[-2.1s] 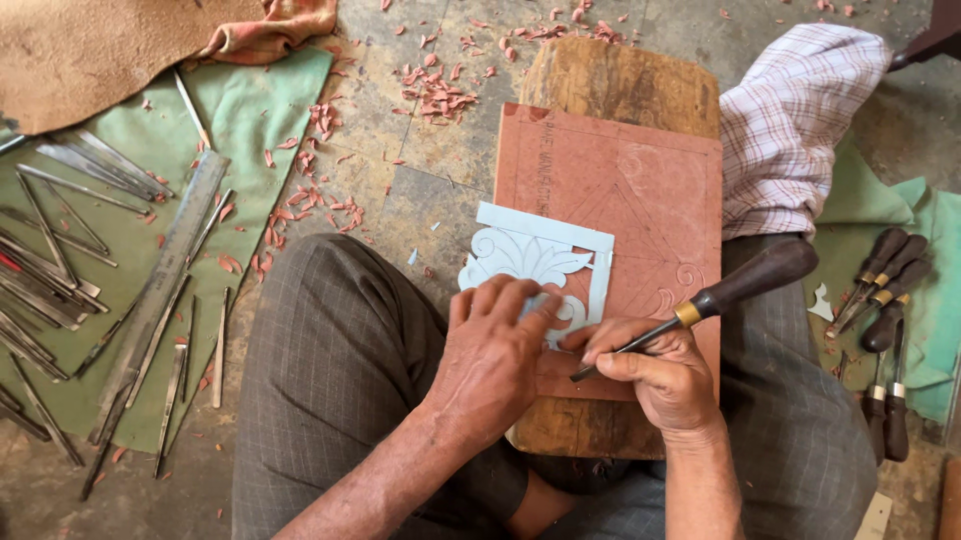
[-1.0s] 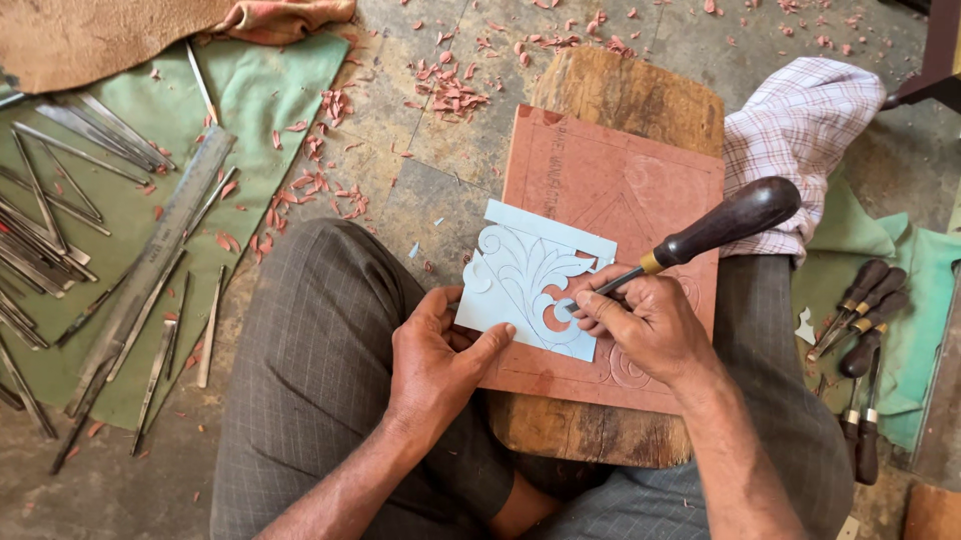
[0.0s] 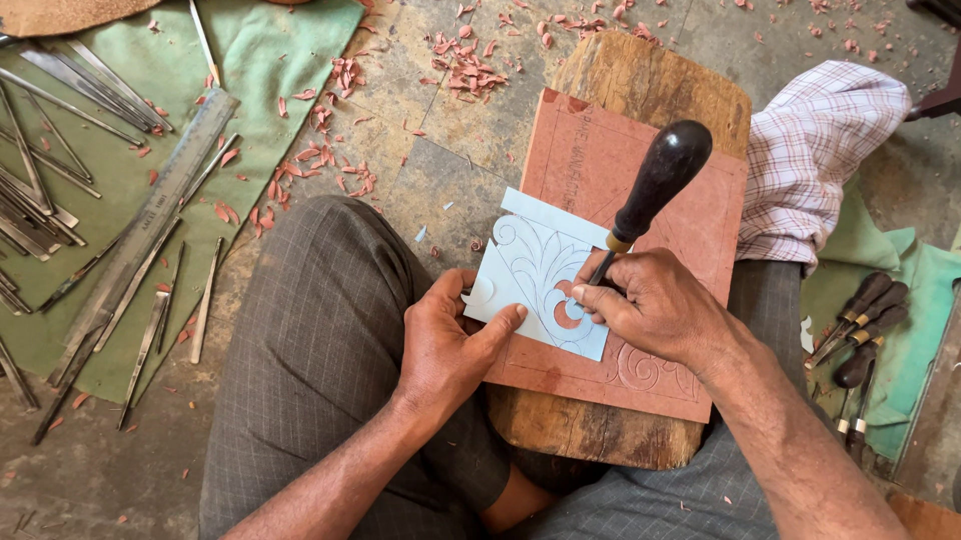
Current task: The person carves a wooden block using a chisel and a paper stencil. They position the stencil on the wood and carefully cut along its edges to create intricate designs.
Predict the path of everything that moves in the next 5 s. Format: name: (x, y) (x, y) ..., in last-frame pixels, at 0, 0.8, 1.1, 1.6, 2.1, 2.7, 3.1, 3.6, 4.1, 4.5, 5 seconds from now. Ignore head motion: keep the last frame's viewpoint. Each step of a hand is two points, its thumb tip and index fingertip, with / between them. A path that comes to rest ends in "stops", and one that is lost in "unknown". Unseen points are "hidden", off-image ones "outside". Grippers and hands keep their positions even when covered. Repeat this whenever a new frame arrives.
chisel with dark handle and brass ferrule: (623, 235) (643, 246) (658, 254) (679, 272) (644, 261) (616, 266) (600, 265) (609, 260) (636, 253) (657, 248) (676, 250)
left hand: (519, 309)/(498, 287) (518, 308)/(494, 287) (518, 309)/(493, 288) (532, 295)/(501, 240) (531, 328)/(493, 273) (532, 327)/(498, 274) (525, 316)/(496, 278) (525, 316)/(494, 276) (523, 317)/(493, 277) (525, 317)/(494, 279) (524, 315)/(497, 288)
right hand: (585, 295)/(579, 297) (593, 303)/(591, 311) (598, 305)/(595, 307) (615, 315)/(598, 313) (602, 311)/(588, 310) (595, 310)/(578, 305) (586, 313)/(574, 308) (585, 313)/(577, 309) (593, 309)/(585, 306) (597, 309)/(592, 313) (596, 304)/(596, 303)

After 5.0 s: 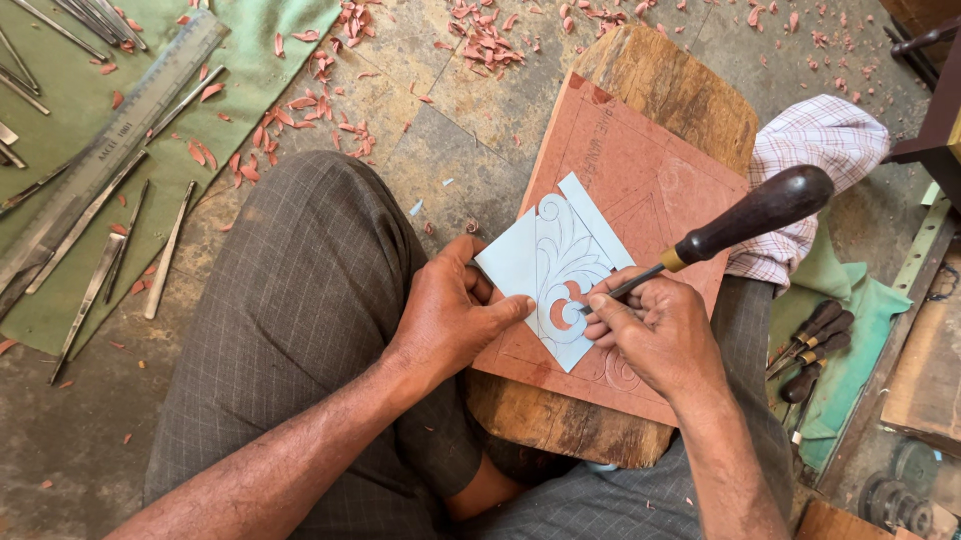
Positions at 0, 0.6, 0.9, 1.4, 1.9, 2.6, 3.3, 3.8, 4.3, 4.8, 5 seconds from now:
chisel with dark handle and brass ferrule: (686, 252) (704, 268) (714, 284) (725, 305) (727, 325) (723, 349) (742, 406) (726, 386) (818, 447) (802, 467) (795, 459)
left hand: (528, 300)/(500, 267) (527, 301)/(502, 268) (528, 300)/(503, 270) (529, 299)/(505, 273) (529, 301)/(505, 277) (529, 299)/(504, 278) (527, 298)/(486, 241) (556, 277)/(578, 165) (428, 369)/(432, 309) (537, 481)/(512, 420) outside/(638, 452)
right hand: (598, 296)/(595, 295) (604, 297)/(599, 299) (605, 301)/(604, 300) (611, 305)/(606, 309) (613, 311)/(604, 314) (611, 319)/(604, 317) (649, 337)/(637, 328) (625, 343)/(616, 333) (731, 382)/(727, 370) (802, 509)/(785, 480) (803, 493)/(786, 469)

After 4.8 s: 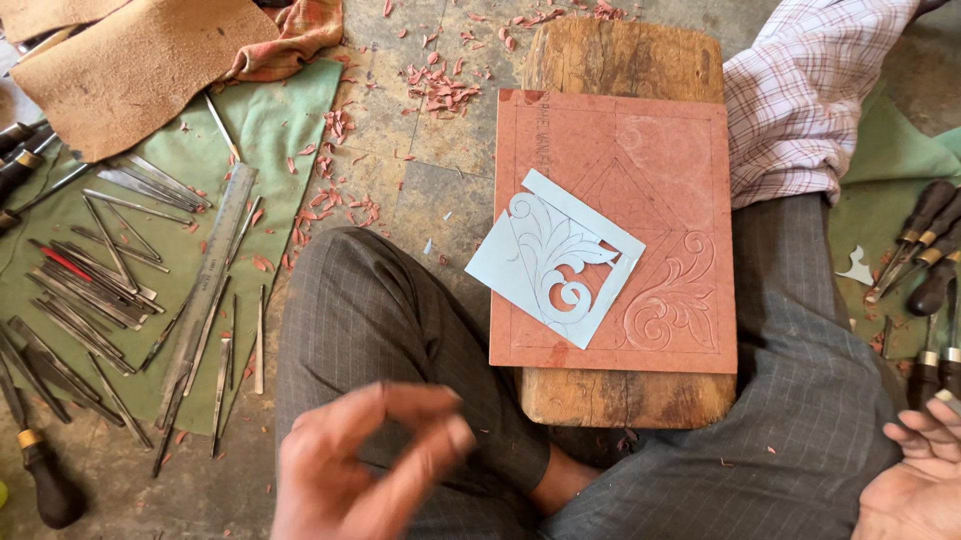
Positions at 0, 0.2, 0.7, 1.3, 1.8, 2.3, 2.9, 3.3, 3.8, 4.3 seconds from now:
light blue paper stencil: (557, 260) (557, 260) (557, 260) (537, 254) (500, 279) (494, 297) (506, 297) (506, 298) (502, 293) (508, 298)
chisel with dark handle and brass ferrule: (952, 402) (938, 394) (939, 392) outside (716, 285) (694, 276) (701, 300) (696, 291) (690, 287) (687, 293)
left hand: (460, 437)/(440, 396) (553, 475)/(522, 391) (616, 359)/(574, 232) (506, 260)/(455, 202) (466, 304)/(424, 278) (503, 370)/(491, 327) (530, 359)/(523, 314) (530, 359)/(524, 315) (542, 364)/(549, 319) (545, 365)/(553, 297)
right hand: outside/(936, 423) outside/(932, 410) (954, 417)/(940, 402) (851, 369)/(842, 365) (608, 279)/(598, 278) (595, 279)/(589, 282) (598, 294)/(595, 295) (595, 293)/(588, 295) (599, 293)/(592, 312) (591, 297)/(581, 301)

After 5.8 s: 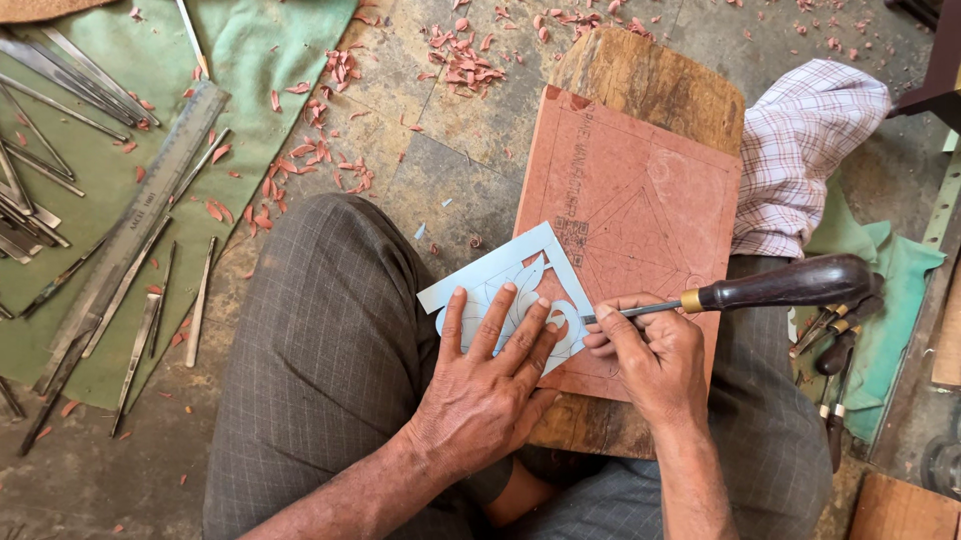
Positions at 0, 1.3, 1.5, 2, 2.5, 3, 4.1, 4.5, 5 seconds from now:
chisel with dark handle and brass ferrule: (706, 299) (688, 271) (691, 273) (700, 280) (707, 285) (708, 287) (712, 302) (718, 315) (718, 332)
left hand: (556, 390)/(554, 326) (558, 396)/(556, 322) (558, 394)/(556, 323) (558, 393)/(556, 322) (556, 398)/(555, 321) (533, 441)/(539, 399) (536, 397)/(549, 345) stops

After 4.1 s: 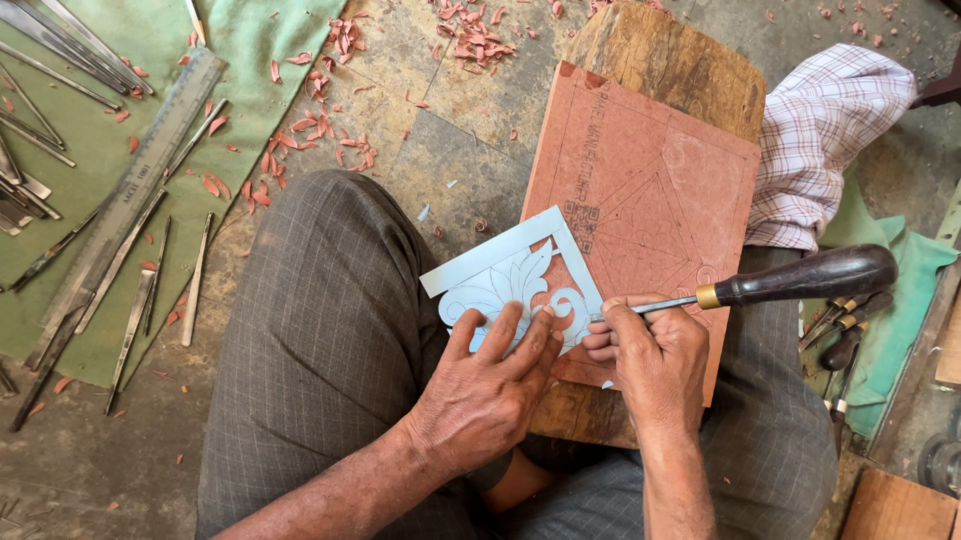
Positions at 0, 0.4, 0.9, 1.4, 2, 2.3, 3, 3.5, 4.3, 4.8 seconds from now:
light blue paper stencil: (512, 291) (514, 289) (515, 287) (515, 286) (525, 294) (538, 286) (532, 279) stops
chisel with dark handle and brass ferrule: (722, 294) (728, 308) (727, 325) (723, 332) (773, 378) (727, 336) (657, 289) (630, 295) (645, 282) (666, 278)
left hand: (539, 386)/(553, 333) (538, 382)/(553, 328) (538, 385)/(552, 328) (539, 381)/(553, 327) (514, 386)/(547, 334) (503, 371)/(558, 335) (510, 396)/(526, 343) stops
right hand: (616, 300)/(602, 305) (615, 307)/(604, 310) (613, 315)/(602, 317) (612, 319)/(600, 318) (652, 329)/(646, 325) (619, 340)/(614, 332) (596, 333)/(587, 331) (598, 334)/(578, 324) (597, 331)/(590, 329) (600, 331)/(594, 335)

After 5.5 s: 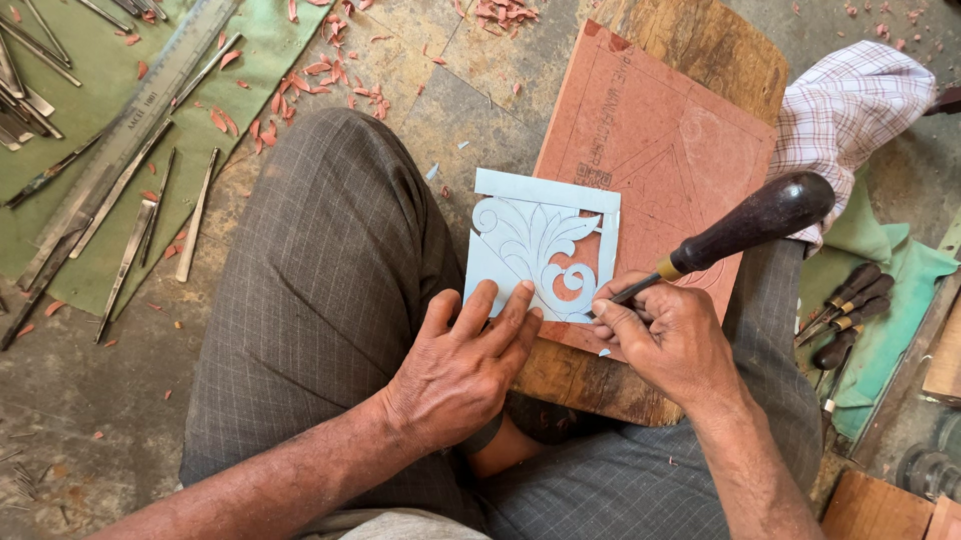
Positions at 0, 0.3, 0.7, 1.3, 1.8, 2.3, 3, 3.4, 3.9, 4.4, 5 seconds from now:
chisel with dark handle and brass ferrule: (680, 262) (689, 266) (696, 268) (702, 276) (739, 306) (734, 291) (719, 260) (716, 269) (708, 277) (710, 278) (733, 307)
left hand: (510, 357)/(529, 309) (508, 359)/(529, 309) (507, 359)/(529, 308) (508, 356)/(528, 308) (509, 356)/(527, 307) (506, 358)/(525, 311) (546, 360)/(564, 277) (549, 355)/(564, 276) (549, 354)/(565, 275) (548, 354)/(566, 275) (585, 337)/(581, 268)
right hand: (607, 310)/(599, 304) (606, 310)/(600, 305) (609, 307)/(602, 304) (611, 307)/(603, 305) (625, 297)/(615, 300) (621, 283)/(616, 289) (617, 276)/(608, 283) (615, 282)/(606, 288) (611, 299)/(603, 299) (612, 302)/(605, 301) (627, 306)/(614, 306)

